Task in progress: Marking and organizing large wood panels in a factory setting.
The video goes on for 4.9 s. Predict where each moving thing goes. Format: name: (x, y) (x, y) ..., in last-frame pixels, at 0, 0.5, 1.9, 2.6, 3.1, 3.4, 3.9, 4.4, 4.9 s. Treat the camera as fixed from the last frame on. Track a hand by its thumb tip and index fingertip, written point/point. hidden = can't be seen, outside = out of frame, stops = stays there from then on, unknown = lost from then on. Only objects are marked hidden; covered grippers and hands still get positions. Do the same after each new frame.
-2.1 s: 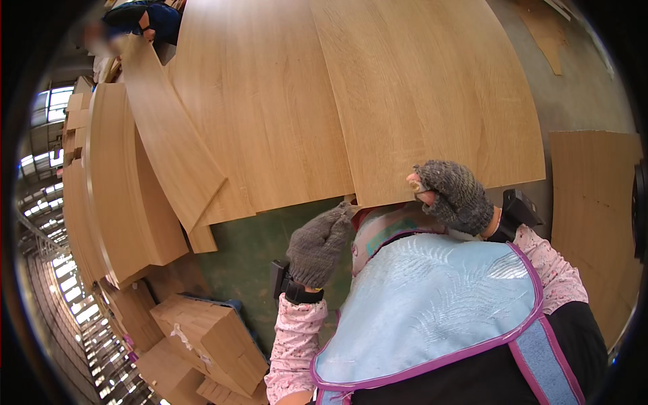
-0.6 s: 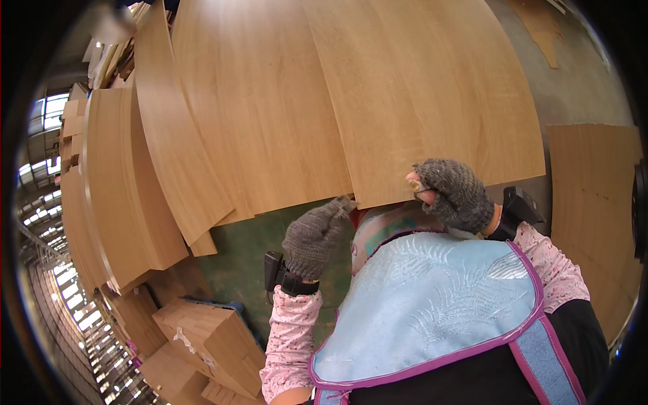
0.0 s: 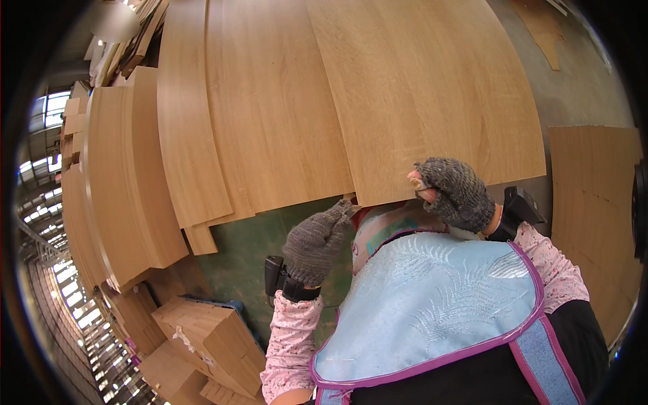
left hand: (341, 219)/(340, 205) (342, 220)/(341, 207) (345, 230)/(348, 224) (344, 225)/(344, 227) (337, 227)/(337, 220) (338, 224)/(336, 207) (338, 219)/(333, 205) (340, 221)/(338, 210) (333, 222)/(331, 211)

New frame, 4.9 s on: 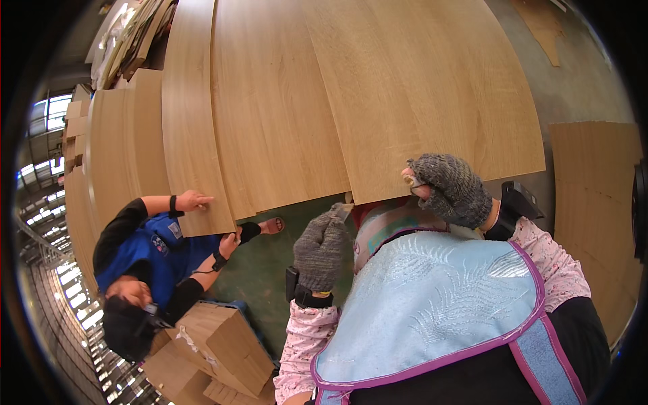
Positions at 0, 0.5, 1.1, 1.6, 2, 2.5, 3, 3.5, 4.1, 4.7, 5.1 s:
wide oak-grain wood panel: (423, 84) (423, 84) (423, 84) (423, 84) (423, 84) (423, 84) (423, 84) (399, 11) (396, 4) (440, 10) (443, 20)
white paper-wrapped wax crayon: (410, 180) (402, 178) (397, 181) (400, 181) (399, 181) (402, 183) (374, 199) (561, 143) (537, 126) (530, 160) (551, 186)
small scraper blade: (346, 210) (344, 210) (346, 221) (350, 214) (355, 215) hidden hidden hidden hidden hidden (443, 192)
left hand: (336, 222)/(335, 211) (342, 225)/(340, 208) (337, 229)/(346, 241) (344, 232)/(349, 218) (348, 234)/(352, 214) (356, 235)/(363, 225) (347, 238)/(347, 227) (284, 179)/(288, 168) (295, 159)/(282, 146) (375, 204)/(367, 172) (443, 211)/(441, 198)
right hand: (417, 195)/(409, 175) (410, 191)/(399, 172) (406, 199)/(393, 178) (407, 194)/(395, 174) (408, 194)/(394, 174) (410, 193)/(397, 175) (391, 220)/(379, 203) (552, 143)/(554, 135) (531, 132)/(532, 119) (526, 157)/(533, 137) (554, 197)/(541, 183)

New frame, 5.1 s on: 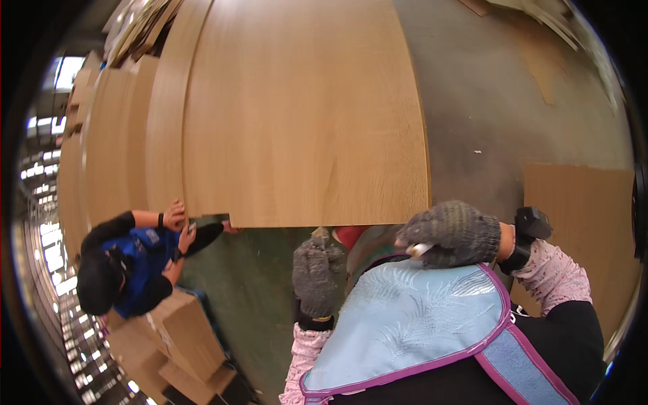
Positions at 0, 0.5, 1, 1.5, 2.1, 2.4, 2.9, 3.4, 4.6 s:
wide oak-grain wood panel: (319, 91) (329, 105) (327, 114) (322, 114) (324, 118) (324, 111) (341, 29) (304, 20) (211, 101)
white paper-wrapped wax crayon: (418, 248) (425, 219) (427, 222) (423, 217) (427, 219) (429, 215) (416, 207) (419, 169) hidden
small scraper blade: (322, 234) (355, 237) (343, 251) (347, 237) (337, 239) (406, 241) hidden hidden hidden
left hand: (315, 249)/(322, 238) (355, 248)/(361, 251) (341, 256)/(347, 257) (350, 255)/(341, 235) (345, 255)/(337, 241) (405, 260)/(405, 243) (403, 255)/(405, 256) (330, 247)/(331, 239) (261, 232)/(262, 219)
right hand: (419, 260)/(404, 244) (424, 230)/(411, 215) (425, 232)/(410, 216) (423, 228)/(409, 217) (429, 232)/(410, 215) (426, 225)/(412, 213) (416, 221)/(402, 215) (421, 171)/(413, 166) (419, 100)/(415, 86)

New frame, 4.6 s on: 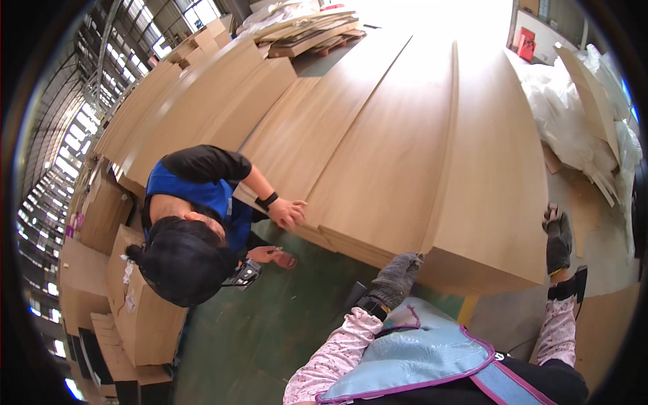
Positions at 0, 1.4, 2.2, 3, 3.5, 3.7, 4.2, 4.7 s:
wide oak-grain wood panel: (486, 152) (477, 188) stops
white paper-wrapped wax crayon: hidden (348, 258) (362, 263) (363, 265) (366, 272) (364, 272) (349, 268) (325, 244)
narrow oak-grain wood panel: (319, 122) (319, 122) (319, 122) (319, 122) (319, 122) (319, 122) (319, 122) (314, 176)
left hand: (418, 264)/(415, 255) (289, 288)/(291, 285) (293, 283)/(295, 282) (297, 284)/(296, 285) (298, 285)/(300, 282) (296, 286)/(298, 283) (298, 285)/(297, 284) (287, 289)/(288, 287)
right hand: (554, 213)/(550, 207) (340, 261)/(340, 257) (354, 263)/(354, 265) (355, 266)/(355, 267) (359, 273)/(359, 272) (357, 274)/(357, 272) (339, 270)/(344, 270) (317, 240)/(317, 250)

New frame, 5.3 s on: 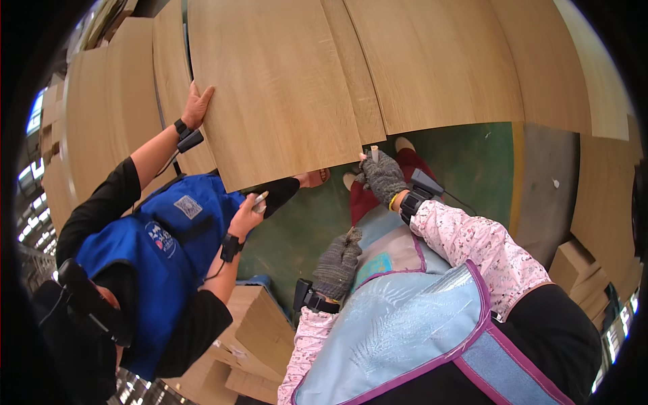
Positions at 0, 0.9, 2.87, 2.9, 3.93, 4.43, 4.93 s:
white paper-wrapped wax crayon: (375, 154) (388, 153) (375, 168) (375, 169) (378, 164) (380, 166) (385, 175)
small scraper blade: (352, 232) (339, 224) hidden hidden hidden hidden hidden
narrow oak-grain wood panel: (265, 66) (272, 84) (295, 72) (296, 72) (299, 77) (303, 79) (316, 77)
left hand: (354, 245)/(353, 237) (340, 236)/(339, 229) (352, 222)/(351, 221) (352, 222)/(351, 221) (353, 216)/(351, 218) (355, 215)/(352, 218) (285, 139)/(284, 134)
right hand: (361, 154)/(361, 165) (374, 156)/(372, 156) (361, 169)/(355, 162) (361, 170)/(356, 162) (362, 165)/(357, 161) (366, 168)/(361, 163) (370, 170)/(371, 157)

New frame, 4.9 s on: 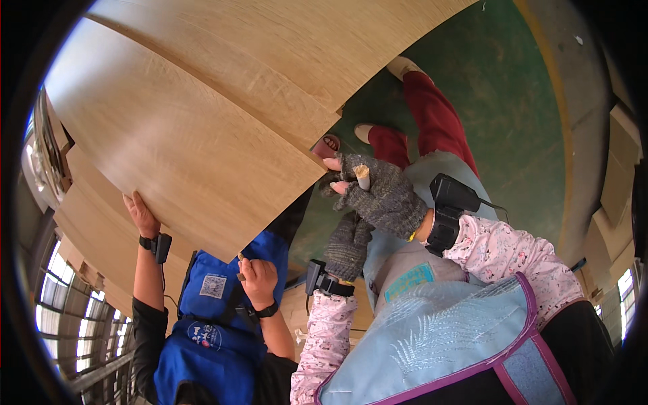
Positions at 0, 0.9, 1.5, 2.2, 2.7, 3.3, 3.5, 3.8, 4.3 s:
white paper-wrapped wax crayon: (362, 177) (347, 147) (361, 146) (366, 142) (362, 146) stops
narrow oak-grain wood panel: (170, 132) (188, 158) (207, 162) stops
left hand: (228, 192)/(227, 181) (351, 238)/(352, 225) (347, 238)/(350, 228) (348, 239)/(349, 229) (349, 240)/(350, 230) (349, 239)/(351, 230) (349, 239)/(351, 229) (350, 240)/(351, 229) (301, 233)/(311, 221)
right hand: (335, 187)/(326, 162) (321, 169)/(322, 156) (342, 166)/(341, 152) (346, 162)/(342, 147) (346, 167)/(338, 149) (343, 167)/(337, 153) (344, 167)/(338, 153) (343, 167)/(335, 153) (342, 170)/(334, 157)

